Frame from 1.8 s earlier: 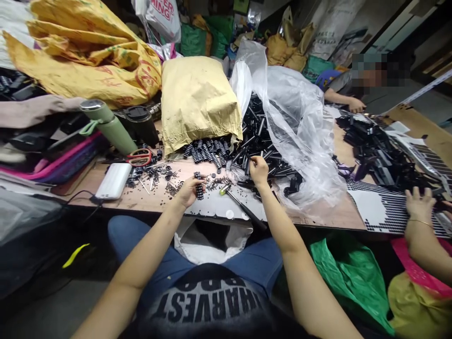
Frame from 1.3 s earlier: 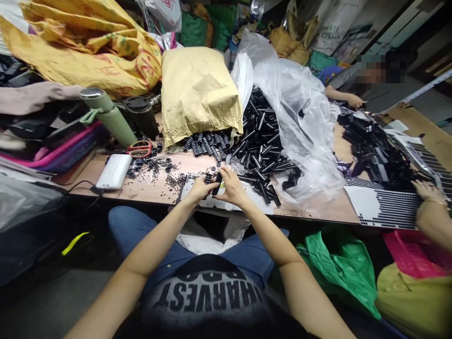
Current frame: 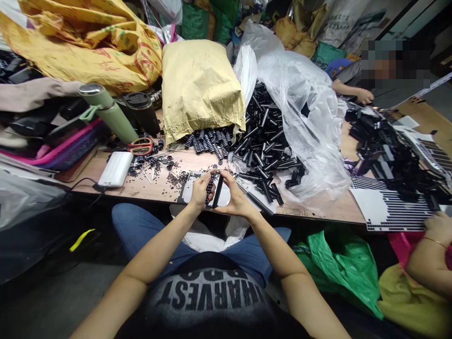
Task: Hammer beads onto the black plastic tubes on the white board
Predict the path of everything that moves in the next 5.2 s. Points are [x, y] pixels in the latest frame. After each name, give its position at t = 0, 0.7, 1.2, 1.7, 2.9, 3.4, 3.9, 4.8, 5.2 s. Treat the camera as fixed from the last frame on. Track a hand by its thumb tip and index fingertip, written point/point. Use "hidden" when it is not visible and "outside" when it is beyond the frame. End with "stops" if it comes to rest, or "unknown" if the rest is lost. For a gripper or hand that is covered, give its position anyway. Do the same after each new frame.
black plastic tube: hidden hidden hidden hidden [253, 160] [223, 169] [225, 187] [216, 192] [217, 194]
black beaded strip: hidden hidden hidden hidden hidden [214, 175] [210, 185] [210, 194] [213, 196]
left hand: [211, 174]/[215, 169] [217, 180]/[221, 181] [215, 195]/[222, 189] [226, 203]/[225, 189] unknown
right hand: [213, 211]/[221, 172] [212, 208]/[217, 176] [247, 196]/[250, 194] [243, 205]/[240, 207] [251, 166]/[253, 165] [227, 176]/[227, 176] [217, 202]/[226, 172] [211, 215]/[219, 175] [209, 212]/[220, 177]

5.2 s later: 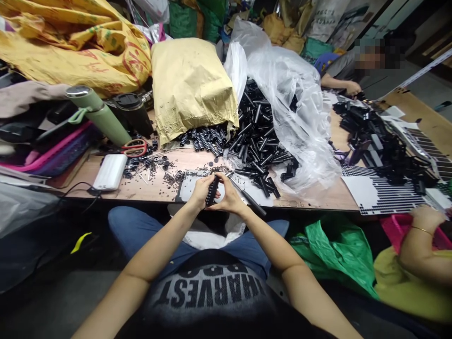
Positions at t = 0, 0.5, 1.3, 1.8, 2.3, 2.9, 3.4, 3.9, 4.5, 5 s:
small hammer with yellow-green head: [246, 196] [246, 196] [219, 196] [240, 186] [240, 183] [240, 190] stops
black plastic tube: hidden hidden hidden hidden hidden [241, 162] [218, 195] [226, 166] stops
black beaded strip: hidden hidden hidden hidden hidden [199, 176] [202, 174] [194, 175] [182, 177] [175, 177]
left hand: [217, 175]/[218, 178] [216, 191]/[220, 180] [225, 200]/[224, 185] [224, 193]/[226, 184] unknown
right hand: [207, 209]/[215, 173] [217, 195]/[221, 177] [221, 197]/[220, 199] [240, 187]/[241, 193] [242, 174]/[242, 175] [238, 160]/[240, 160] [216, 207]/[219, 180] [210, 162]/[209, 164] [184, 165]/[188, 171] [175, 174]/[175, 177]

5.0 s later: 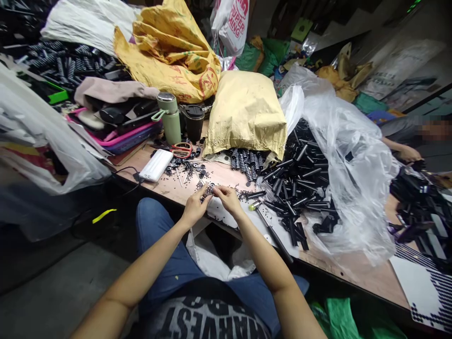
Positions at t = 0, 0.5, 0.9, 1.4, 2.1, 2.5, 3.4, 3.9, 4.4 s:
black plastic tube: [256, 195] [256, 195] [256, 195] [256, 195] [256, 195] [256, 195] [256, 195] [239, 197] [240, 212]
black beaded strip: [209, 191] [209, 189] [217, 194] [218, 194] [216, 193] [204, 191] [235, 201] [231, 202] [239, 214]
left hand: [210, 196]/[210, 187] [210, 189]/[211, 184] [221, 196]/[222, 189] [226, 195]/[225, 190] [223, 191]/[222, 189] [213, 190]/[212, 188] [238, 204]/[239, 195] [245, 199]/[239, 196] [247, 199]/[247, 196]
right hand: [212, 190]/[210, 191] [215, 186]/[213, 184] [222, 193]/[222, 190] [240, 189]/[237, 185] [243, 176]/[243, 175] [225, 160]/[220, 161] [243, 201]/[240, 196] [241, 213]/[243, 203] [237, 232]/[250, 197]

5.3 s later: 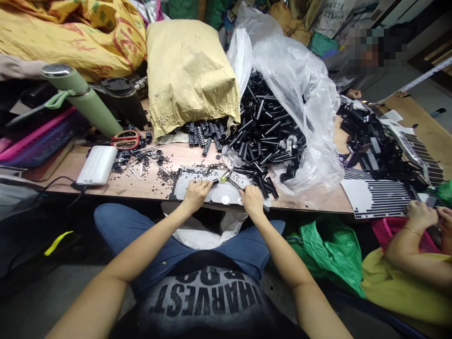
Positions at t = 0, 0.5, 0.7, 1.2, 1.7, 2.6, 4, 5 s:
small hammer with yellow-green head: [242, 189] [231, 190] [208, 199] [237, 188] [248, 194] [248, 194] [248, 194] [208, 202]
black plastic tube: hidden hidden hidden hidden [234, 159] [217, 176] [214, 183] hidden
black beaded strip: hidden hidden hidden [207, 145] [193, 168] [201, 180] [211, 185] hidden
left hand: [207, 188]/[214, 181] [218, 195]/[215, 181] [215, 195]/[216, 181] [210, 154]/[206, 151] [201, 163]/[198, 164] [207, 164]/[211, 164] [216, 183]/[215, 174] [217, 194]/[217, 181]
right hand: [239, 191]/[242, 189] [229, 194]/[226, 197] [213, 201]/[214, 205] [239, 184]/[241, 186] [232, 156]/[232, 156] [210, 195]/[218, 156] [206, 197]/[214, 172] [208, 200]/[210, 199]

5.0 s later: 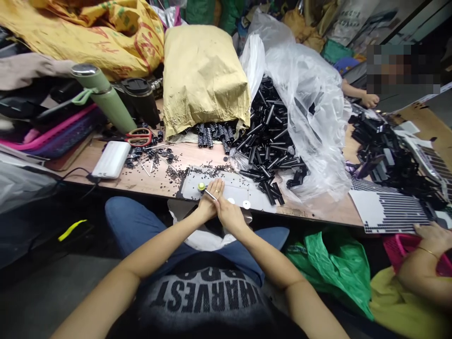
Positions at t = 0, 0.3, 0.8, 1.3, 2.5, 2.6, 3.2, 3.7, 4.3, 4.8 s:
small hammer with yellow-green head: [218, 202] [238, 190] [250, 182] [261, 191] [261, 191] [261, 191] [261, 191] [261, 191] [257, 188] [245, 200]
black plastic tube: hidden hidden hidden [254, 154] [240, 195] [240, 195] [222, 192] [222, 193] [222, 188] [222, 186]
black beaded strip: hidden hidden [195, 126] [208, 165] [215, 167] [211, 171] [217, 191] [218, 194] hidden hidden
left hand: [222, 196]/[224, 183] [223, 189]/[224, 184] [206, 131]/[199, 123] [206, 170]/[203, 161] [216, 170]/[216, 159] [217, 169]/[217, 161] [222, 174]/[224, 173] [225, 178]/[227, 181] [218, 191]/[224, 186] [218, 192]/[225, 185]
right hand: [215, 201]/[216, 200] [237, 190]/[239, 195] [243, 183]/[245, 183] [254, 148]/[253, 151] [229, 208]/[240, 182] [229, 208]/[241, 180] [212, 210]/[227, 173] [215, 208]/[226, 176] [253, 186]/[255, 186] [244, 198]/[244, 201]

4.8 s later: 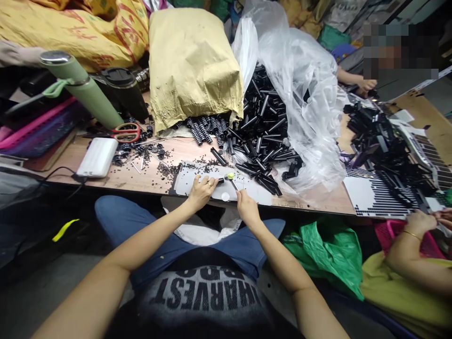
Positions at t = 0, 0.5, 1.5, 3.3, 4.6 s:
small hammer with yellow-green head: [239, 195] [228, 190] [249, 197] [249, 197] [228, 191]
black plastic tube: hidden hidden [221, 182] [212, 190] hidden
black beaded strip: hidden hidden [198, 135] [208, 192] hidden
left hand: [213, 188]/[220, 180] [218, 191]/[220, 184] [199, 149]/[206, 141] unknown
right hand: [239, 193]/[239, 196] [227, 190]/[229, 195] [214, 195]/[222, 168] [208, 204]/[214, 172] [227, 193]/[227, 196]

